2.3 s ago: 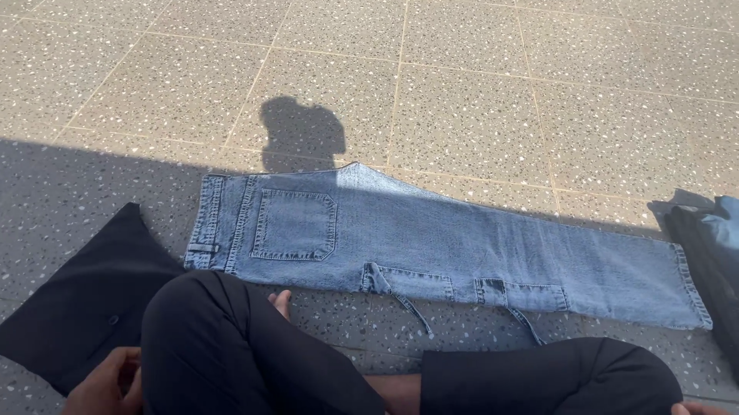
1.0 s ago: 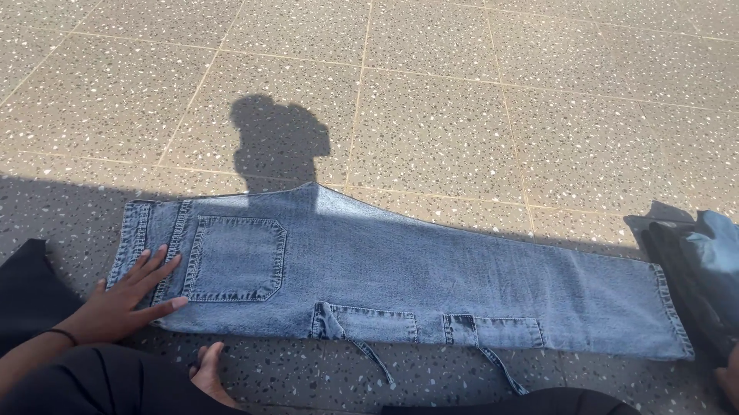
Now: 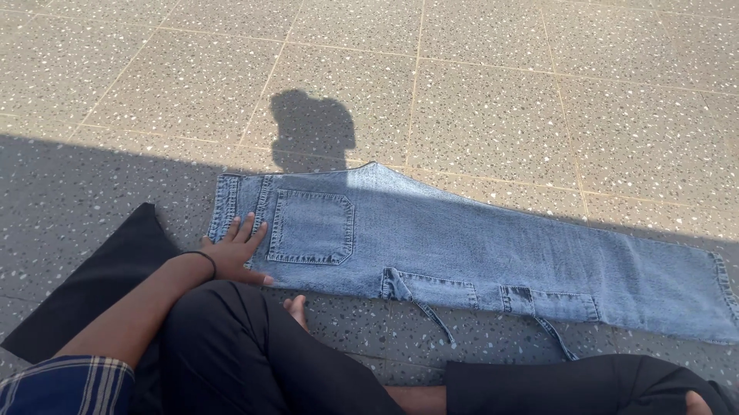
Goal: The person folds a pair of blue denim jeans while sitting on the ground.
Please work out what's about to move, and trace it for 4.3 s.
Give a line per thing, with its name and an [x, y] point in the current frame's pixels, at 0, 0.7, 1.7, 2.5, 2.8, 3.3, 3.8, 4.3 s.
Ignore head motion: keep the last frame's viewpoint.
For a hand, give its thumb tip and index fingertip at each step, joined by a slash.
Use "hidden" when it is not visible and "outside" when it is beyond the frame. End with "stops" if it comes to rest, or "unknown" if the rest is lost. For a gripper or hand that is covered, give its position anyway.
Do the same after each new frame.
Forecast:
light blue denim jeans: [453, 250] [453, 250] [453, 250] [444, 262] [446, 260] [452, 254] stops
left hand: [270, 285]/[264, 225] [276, 270]/[253, 220] [280, 270]/[259, 216] [285, 255]/[249, 221] [284, 262]/[250, 220] [282, 282]/[246, 218] [284, 284]/[250, 219] [287, 289]/[253, 217]

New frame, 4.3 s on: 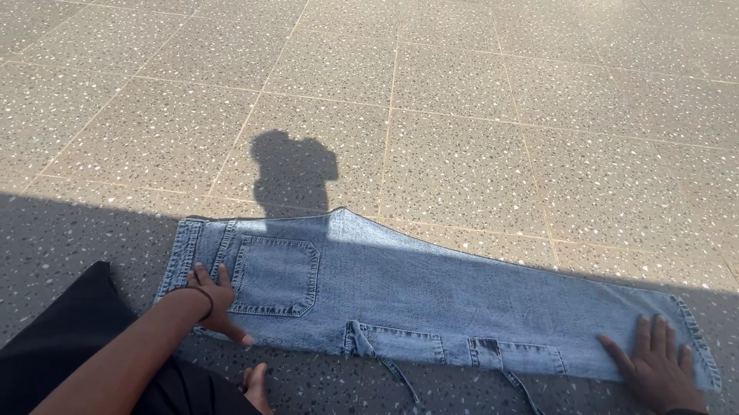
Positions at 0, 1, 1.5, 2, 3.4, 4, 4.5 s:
light blue denim jeans: [421, 300] [415, 299] [413, 290] [388, 301] [402, 304] [416, 302] [412, 304]
left hand: [248, 345]/[217, 266] [180, 294]/[187, 267] [64, 210]/[50, 207] [191, 243]/[162, 207] [179, 253]/[146, 251] [184, 247]/[151, 247] [183, 250]/[154, 250]

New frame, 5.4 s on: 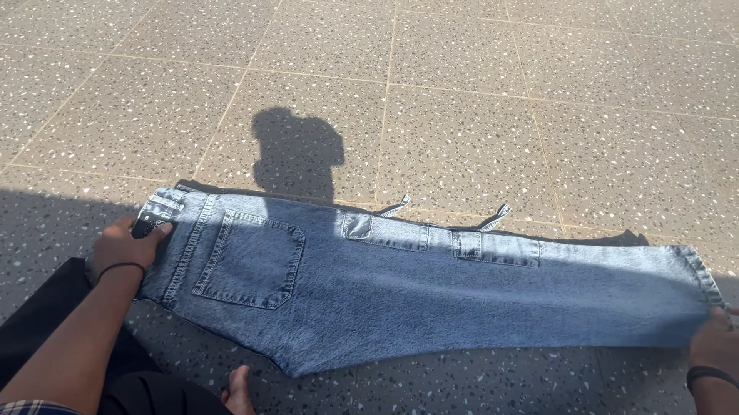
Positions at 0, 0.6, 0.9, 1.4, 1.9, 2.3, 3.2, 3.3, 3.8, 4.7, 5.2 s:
left hand: [174, 231]/[140, 226] [332, 308]/[334, 241] [335, 346]/[326, 241] [341, 342]/[325, 243] [427, 325]/[418, 276] [443, 332]/[433, 285] [421, 306]/[411, 263] [397, 286]/[378, 246] [388, 281]/[369, 241] [390, 275]/[371, 236] [422, 287]/[394, 245]
right hand: [719, 308]/[723, 314] [312, 335]/[337, 284] [359, 319]/[390, 273] [501, 282]/[565, 283] [451, 279]/[495, 256] [494, 257]/[506, 229] [402, 290]/[419, 247] [405, 291]/[427, 248] [468, 272]/[514, 246] [561, 303]/[611, 264] [473, 283]/[514, 241]

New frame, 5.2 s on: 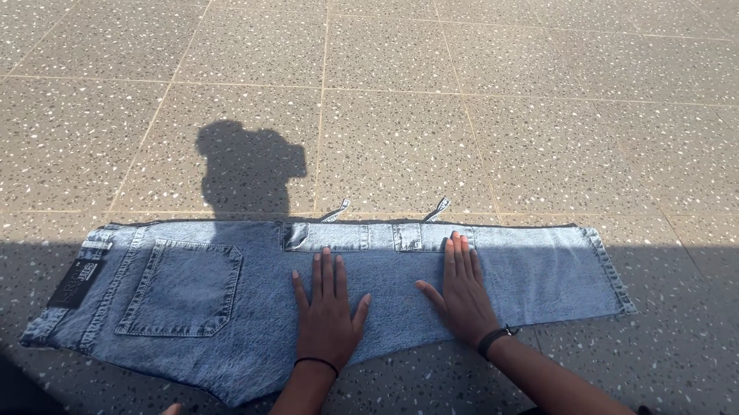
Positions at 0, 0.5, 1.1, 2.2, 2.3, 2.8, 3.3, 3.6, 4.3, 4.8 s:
right hand: [419, 288]/[454, 242] [523, 266]/[554, 241] [467, 262]/[493, 227] [448, 287]/[465, 238] [468, 282]/[486, 236] [553, 271]/[584, 246] [465, 287]/[481, 239] [536, 257]/[563, 230] [552, 249]/[585, 236] [614, 288]/[640, 290]

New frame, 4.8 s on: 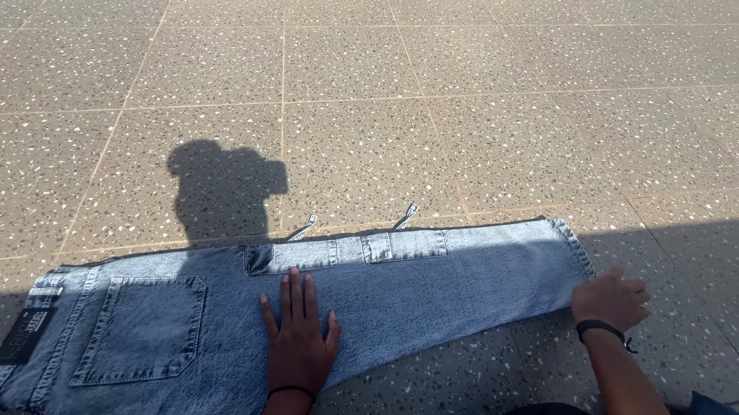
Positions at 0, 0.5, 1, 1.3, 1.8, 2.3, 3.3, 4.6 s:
right hand: [593, 280]/[619, 280] [595, 276]/[611, 278] [610, 277]/[625, 280] [618, 279]/[631, 283] [592, 275]/[623, 269] [419, 293]/[447, 238] [502, 259]/[526, 230] [450, 264]/[484, 222]

